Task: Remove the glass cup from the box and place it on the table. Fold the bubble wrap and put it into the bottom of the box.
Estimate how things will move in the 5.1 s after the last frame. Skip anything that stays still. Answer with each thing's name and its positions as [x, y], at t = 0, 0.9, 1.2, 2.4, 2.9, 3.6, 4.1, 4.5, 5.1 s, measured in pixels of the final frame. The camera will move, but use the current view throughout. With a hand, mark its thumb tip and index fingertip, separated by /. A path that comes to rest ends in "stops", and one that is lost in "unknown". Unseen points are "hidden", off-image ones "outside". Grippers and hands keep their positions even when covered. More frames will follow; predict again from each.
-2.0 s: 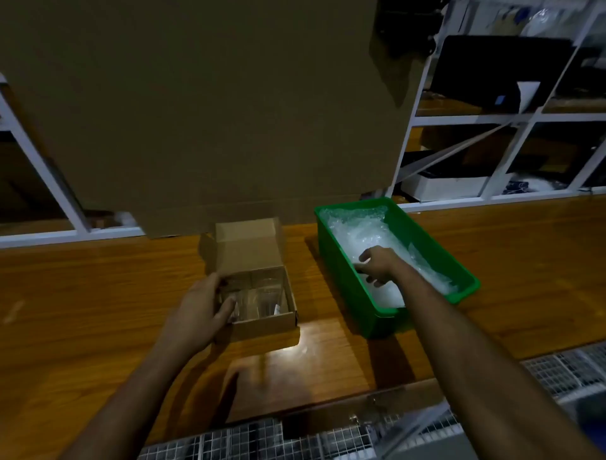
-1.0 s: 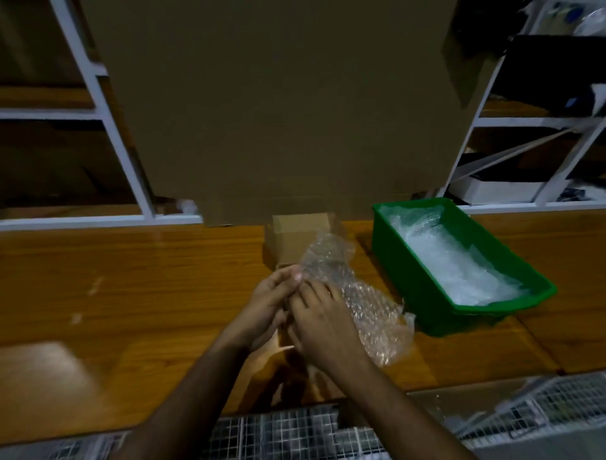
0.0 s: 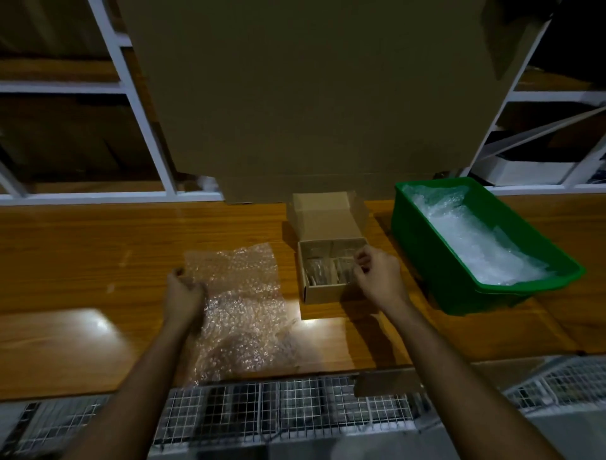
clear glass cup: [316, 270] [319, 263] [329, 255] [324, 292] [320, 297] stops
clear glass cup: [343, 269] [348, 263] [359, 261] [370, 292] [361, 297] stops
bubble wrap sheet: [237, 311] [224, 306] [224, 306] [224, 306] [224, 306] [233, 307] [238, 306] [242, 314] [235, 313]
left hand: [200, 284]/[183, 272] [326, 258]/[319, 247] [331, 256]/[330, 251] [336, 307]/[314, 273] [333, 314]/[309, 279] [235, 355]/[238, 332] [197, 392]/[205, 353] [184, 372]/[194, 362] [155, 332]/[166, 329]
right hand: [354, 264]/[355, 259] [341, 264]/[359, 241] [357, 265]/[372, 239] [363, 308]/[379, 272] [356, 316]/[371, 279] [301, 356]/[293, 341] [246, 355]/[249, 333] [257, 375]/[256, 367] [252, 330]/[257, 334]

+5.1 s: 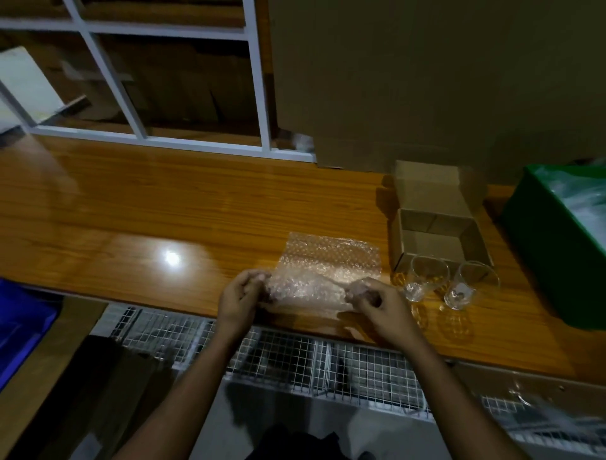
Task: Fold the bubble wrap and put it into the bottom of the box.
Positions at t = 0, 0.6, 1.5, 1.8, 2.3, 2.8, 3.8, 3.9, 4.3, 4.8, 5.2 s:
bubble wrap sheet: [320, 275] [328, 275] [324, 272] [325, 274] [326, 274] [319, 266] [452, 220] [452, 220] [450, 224] [441, 227] [436, 234]
left hand: [260, 277]/[269, 275] [284, 277]/[276, 255] [301, 284]/[307, 265] [304, 302]/[305, 273] [296, 298]/[301, 284] [278, 279]/[294, 264] [407, 240]/[422, 226] [415, 239]/[420, 227] [431, 241]/[425, 243] [423, 246]/[419, 243] [408, 250]/[403, 247]
right hand: [349, 295]/[352, 299] [363, 283]/[362, 287] [334, 283]/[340, 265] [336, 294]/[339, 265] [352, 309]/[344, 289] [353, 289]/[343, 277] [478, 245]/[462, 232] [470, 247]/[459, 235] [457, 231]/[444, 225] [436, 258]/[423, 243] [449, 251]/[440, 245]

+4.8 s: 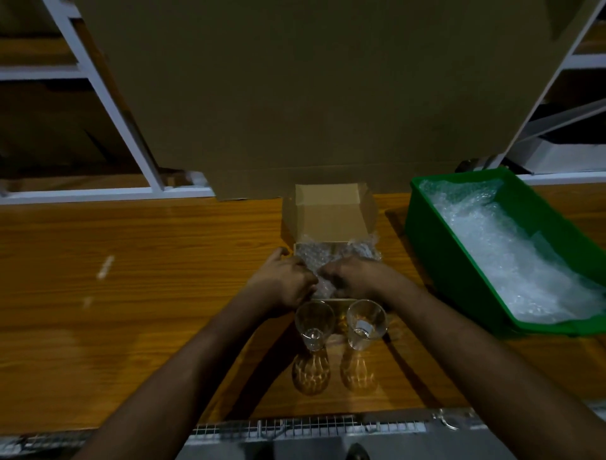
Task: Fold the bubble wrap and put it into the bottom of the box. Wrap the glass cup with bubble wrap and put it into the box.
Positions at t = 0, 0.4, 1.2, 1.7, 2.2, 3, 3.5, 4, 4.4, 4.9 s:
bubble wrap sheet: [329, 263] [329, 269] [330, 272] [323, 278] [323, 276] [321, 278] stops
bubble wrap sheet: hidden hidden hidden hidden hidden hidden hidden hidden [486, 263] [523, 242]
small cardboard box: [331, 242] [331, 242] [331, 242] [331, 242] [331, 242] [331, 242] [317, 250] [320, 254] stops
left hand: [316, 286]/[317, 279] [309, 288]/[304, 285] [308, 289]/[304, 278] [301, 295]/[298, 274] [296, 288]/[296, 260] [302, 298]/[288, 273] [301, 263]/[299, 238] [411, 257]/[412, 233] [459, 284]/[453, 258] [456, 247]/[452, 241]
right hand: [335, 293]/[324, 277] [349, 283]/[341, 275] [347, 292]/[340, 288] [346, 278]/[332, 264] [345, 286]/[342, 257] [356, 305]/[352, 270] [351, 267]/[352, 238] [512, 250]/[515, 237] [495, 280]/[489, 272] [530, 219]/[535, 218]

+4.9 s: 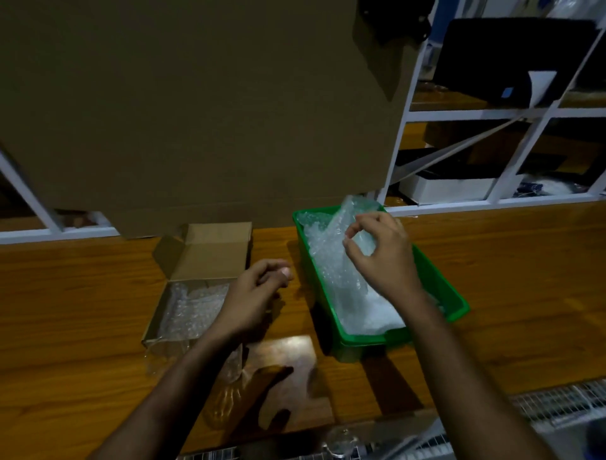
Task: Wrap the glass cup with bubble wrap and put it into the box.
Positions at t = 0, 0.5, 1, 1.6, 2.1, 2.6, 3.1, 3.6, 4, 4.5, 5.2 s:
clear glass cup: [166, 359] [166, 359] [166, 359] [166, 359] [171, 359] [150, 357] [174, 381] [259, 357] [274, 349] [291, 338] [291, 338]
clear glass cup: [230, 354] [230, 354] [230, 354] [230, 354] [225, 358] [276, 330] [277, 309] stops
bubble wrap sheet: [343, 261] [159, 296] outside [6, 388] outside outside outside outside outside outside [6, 385]
left hand: [287, 269]/[290, 264] [127, 282]/[129, 253] outside [45, 348]/[42, 330] [168, 394]/[161, 339] [139, 387]/[143, 336] [170, 406]/[167, 356] [251, 379]/[248, 329] [230, 369]/[233, 324] [149, 363]/[156, 347] [17, 384]/[25, 366]
right hand: [348, 241]/[350, 240] [163, 309]/[169, 281] [49, 337]/[55, 301] [222, 346]/[228, 314] [197, 379]/[222, 332] [259, 343]/[278, 309] [267, 333]/[299, 295] [238, 391]/[263, 338] [256, 369]/[273, 335] [238, 378]/[259, 362] [118, 367]/[114, 346]

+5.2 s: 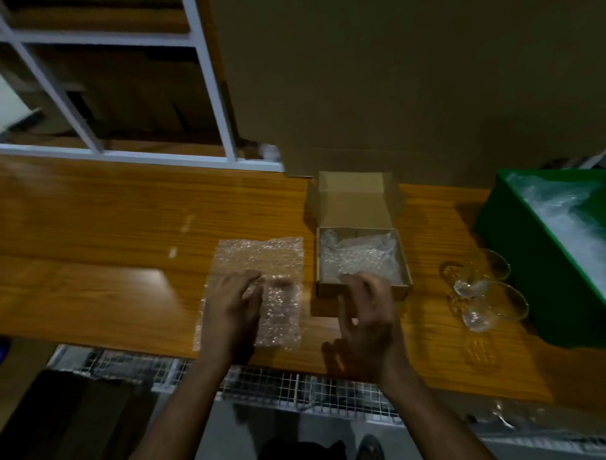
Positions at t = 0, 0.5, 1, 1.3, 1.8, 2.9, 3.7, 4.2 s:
bubble wrap sheet: [260, 289] [243, 303] [220, 297] [232, 287] [228, 285] [339, 201] [354, 249] [355, 247]
left hand: [260, 290]/[260, 276] [208, 383]/[221, 327] [179, 304]/[180, 295] [192, 291]/[191, 280] [213, 316]/[214, 291] [297, 198]/[301, 188] [358, 284]/[342, 277] [349, 268]/[337, 271]
right hand: [346, 297]/[345, 277] [262, 386]/[264, 330] [270, 297]/[268, 298] [282, 275]/[278, 279] [246, 304]/[245, 293] [410, 185]/[399, 179] [372, 255]/[361, 245] [368, 277]/[362, 271]

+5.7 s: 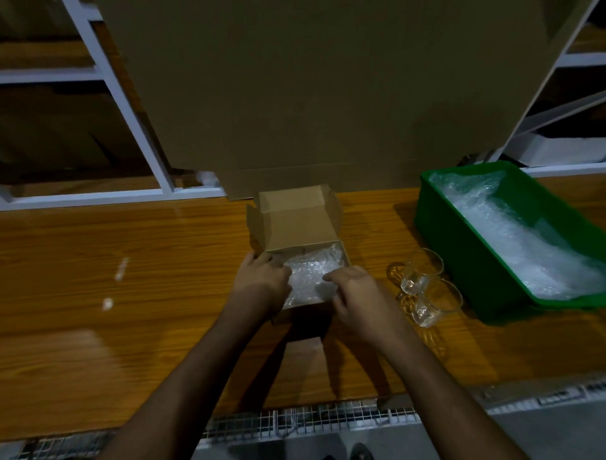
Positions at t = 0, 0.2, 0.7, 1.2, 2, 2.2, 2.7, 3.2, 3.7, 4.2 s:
clear glass cup: [436, 303] [436, 303] [415, 319] [326, 327] [318, 318] [296, 314] [230, 315] [218, 317] stops
bubble wrap sheet: hidden hidden hidden hidden [500, 231] [500, 231] [425, 216] [318, 322] [317, 321] [315, 346]
left hand: [291, 283]/[288, 271] [297, 305]/[294, 291] [283, 313]/[288, 290] [322, 349]/[307, 313] [322, 346]/[314, 317] [303, 342]/[292, 318] [242, 336]/[227, 322] [273, 385]/[265, 361] [296, 352]/[300, 326] [262, 425]/[287, 374]
right hand: [335, 289]/[325, 278] [403, 310]/[410, 303] [395, 321]/[417, 310] [323, 363]/[329, 316] [504, 253]/[497, 249] [515, 221]/[509, 222] [433, 238]/[440, 236] [315, 343]/[312, 322] [311, 319]/[320, 310] [358, 352]/[342, 341]

